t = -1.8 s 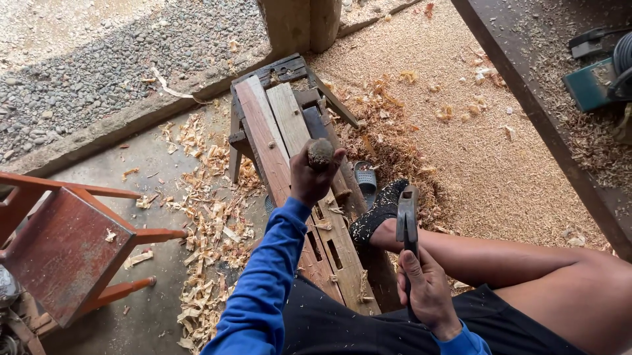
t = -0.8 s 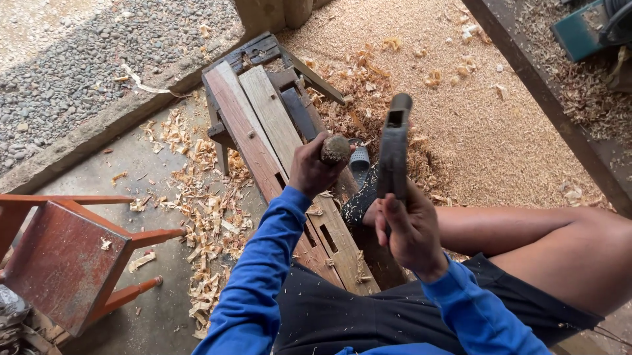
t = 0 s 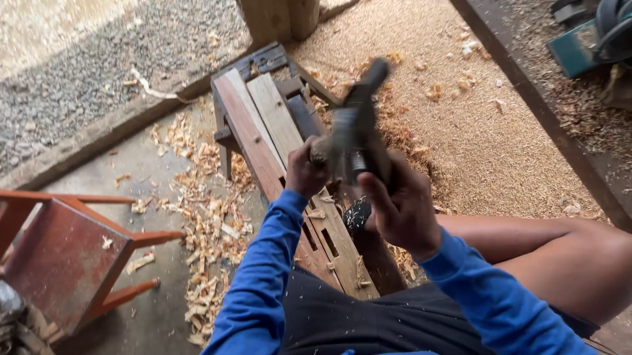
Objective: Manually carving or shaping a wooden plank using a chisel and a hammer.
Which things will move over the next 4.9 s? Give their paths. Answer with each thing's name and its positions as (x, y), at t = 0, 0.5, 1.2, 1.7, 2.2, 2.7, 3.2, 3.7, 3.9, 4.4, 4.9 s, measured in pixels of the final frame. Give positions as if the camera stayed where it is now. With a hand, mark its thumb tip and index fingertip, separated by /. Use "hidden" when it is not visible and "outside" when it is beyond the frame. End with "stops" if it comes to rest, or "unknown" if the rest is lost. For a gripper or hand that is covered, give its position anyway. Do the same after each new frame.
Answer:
wooden-handled chisel: (317, 158) (312, 143) (304, 175) (307, 208) (259, 157) (281, 165) (308, 166) (310, 170) (313, 173) (331, 170) (329, 181)
claw hammer: (361, 133) (411, 196) (423, 209) (411, 211) (408, 204) (405, 209) (401, 210) (398, 210) (398, 211) (506, 135) (516, 172)
left hand: (339, 149)/(329, 146) (333, 134)/(322, 134) (324, 182)/(315, 169) (305, 220)/(305, 214) (278, 147)/(262, 135) (307, 156)/(289, 146) (328, 164)/(308, 150) (332, 163)/(323, 161) (336, 165)/(328, 164) (349, 170)/(344, 164) (348, 184)/(342, 179)
right hand: (353, 182)/(360, 178) (408, 213)/(402, 222) (422, 208)/(414, 226) (411, 214)/(404, 233) (410, 211)/(403, 230) (406, 210)/(400, 228) (401, 211)/(396, 231) (398, 213)/(394, 230) (398, 212)/(395, 230) (481, 187)/(446, 174) (382, 213)/(381, 204)

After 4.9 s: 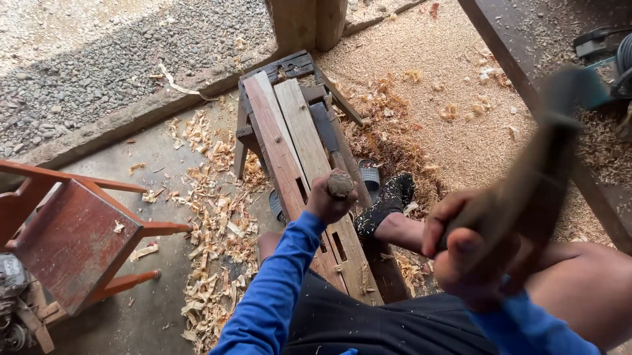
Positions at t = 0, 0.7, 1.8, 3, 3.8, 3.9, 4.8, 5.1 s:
wooden-handled chisel: (338, 187) (322, 243) (349, 253) (343, 246) (346, 254) (343, 259) (339, 249) (337, 245)
claw hammer: (518, 192) (427, 237) (419, 234) (400, 291) (414, 271) (412, 276) outside (376, 282)
left hand: (356, 192)/(351, 187) (346, 231)/(337, 234) (376, 279)/(379, 271) (365, 255)/(358, 251) (368, 259)/(358, 258) (370, 276)/(364, 273) (355, 267)/(358, 264) (355, 270)/(359, 264)
right hand: (389, 219)/(388, 212) (425, 241)/(416, 258) (418, 237)/(410, 253) (380, 247)/(378, 240) (406, 287)/(410, 281) (402, 293)/(407, 284) outside (393, 309)/(394, 291)

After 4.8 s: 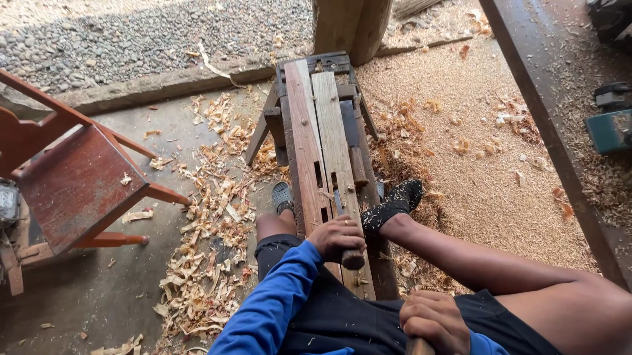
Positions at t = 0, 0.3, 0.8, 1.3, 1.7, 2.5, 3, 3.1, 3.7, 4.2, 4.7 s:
wooden-handled chisel: (346, 232) (344, 229) (344, 218) (347, 225) (348, 229) (346, 233) (348, 227) (348, 223) (326, 122) (332, 121) (337, 131)
claw hammer: (419, 346) (378, 265) (375, 267) (403, 343) (383, 268) (387, 284) (405, 338) (408, 332) (418, 234) (420, 228) (498, 127)
left hand: (358, 252)/(362, 248) (356, 256)/(362, 249) (357, 240)/(364, 234) (361, 245)/(364, 235) (362, 244)/(364, 237) (357, 256)/(366, 251) (362, 241)/(363, 235) (359, 243)/(363, 236) (344, 118)/(342, 125) (355, 113)/(344, 115) (355, 126)/(348, 121)
right hand: (408, 349)/(410, 325) (391, 293)/(394, 276) (385, 277)/(395, 264) (374, 243)/(375, 235) (383, 280)/(393, 264) (390, 285)/(399, 277) (376, 241)/(378, 235) (372, 234)/(373, 232) (403, 245)/(404, 232) (409, 239)/(410, 235) (505, 130)/(474, 122)

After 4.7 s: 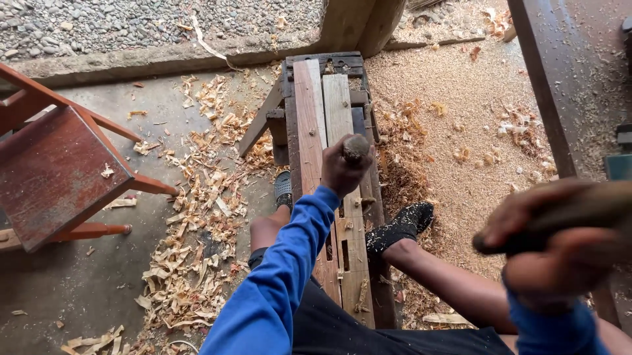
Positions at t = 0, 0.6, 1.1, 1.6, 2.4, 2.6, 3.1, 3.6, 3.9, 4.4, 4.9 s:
wooden-handled chisel: (354, 156) (350, 143) (345, 197) (351, 168) (344, 127) (341, 136) (348, 155) (352, 142) (331, 132) (342, 148) (346, 157)
claw hammer: (568, 219) (523, 169) (431, 251) (443, 251) (497, 119) (364, 127) (434, 241) (433, 265) (425, 255) (423, 238) (415, 237)
left hand: (375, 153)/(367, 146) (367, 142)/(361, 129) (366, 182)/(360, 196) (369, 133)/(369, 139) (360, 117)/(354, 112) (360, 132)/(356, 131) (361, 143)/(357, 143) (374, 108)/(370, 116) (344, 121)/(341, 113) (357, 135)/(340, 127) (366, 141)/(356, 139)
right hand: (580, 230)/(534, 201) (518, 173)/(470, 168) (423, 260)/(419, 267) (438, 251)/(429, 262) (472, 139)/(452, 148) (357, 141)/(374, 143) (426, 238)/(423, 256) (431, 259)/(422, 273) (422, 253)/(413, 265) (404, 238)/(393, 241) (400, 239)/(397, 234)

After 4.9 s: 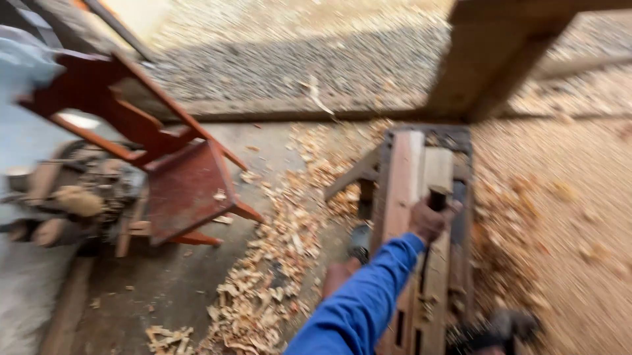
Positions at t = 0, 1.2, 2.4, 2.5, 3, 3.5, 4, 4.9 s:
wooden-handled chisel: (433, 217) (432, 205) (371, 202) (373, 226) (441, 276) (460, 328) (435, 284) (434, 282)
claw hammer: (509, 330) (484, 170) outside outside outside outside outside outside
left hand: (459, 205)/(447, 199) (445, 194)/(439, 194) (390, 199)/(381, 188) (405, 217)/(395, 214) (478, 284)/(453, 285) (495, 354)/(479, 339) (459, 296)/(437, 302) (461, 290)/(446, 271)
right hand: (488, 328)/(485, 319) (482, 186)/(492, 185) outside outside outside outside outside outside

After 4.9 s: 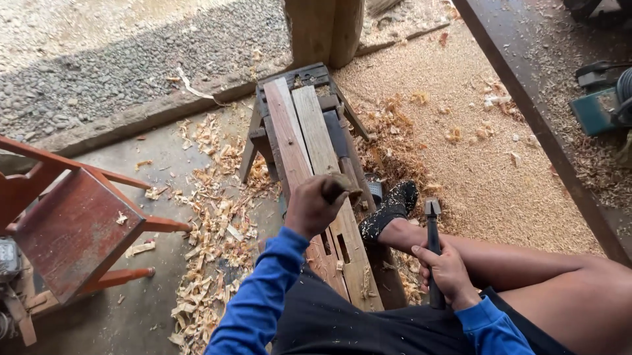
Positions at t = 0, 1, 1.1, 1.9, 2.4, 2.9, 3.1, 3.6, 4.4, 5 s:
wooden-handled chisel: (329, 195) (269, 170) (300, 176) (330, 184) (332, 186) (338, 185) (350, 186) (336, 197) (337, 226) (350, 236)
claw hammer: (433, 242) (427, 240) (425, 241) (429, 209) (465, 166) (500, 146) (395, 164) (373, 204) (420, 247) (415, 255)
left hand: (348, 191)/(335, 184) (282, 147)/(271, 151) (321, 161)/(311, 168) (357, 176)/(348, 184) (357, 179)/(347, 185) (362, 177)/(352, 186) (371, 184)/(366, 185) (358, 200)/(356, 189) (356, 255)/(368, 248) (361, 264)/(377, 243)
right hand: (415, 247)/(421, 248) (409, 244)/(416, 246) (405, 246)/(412, 248) (405, 220)/(413, 216) (421, 201)/(430, 178) (486, 202)/(450, 172) (390, 193)/(393, 182) (374, 224)/(389, 221) (414, 249)/(408, 260) (409, 262)/(403, 267)

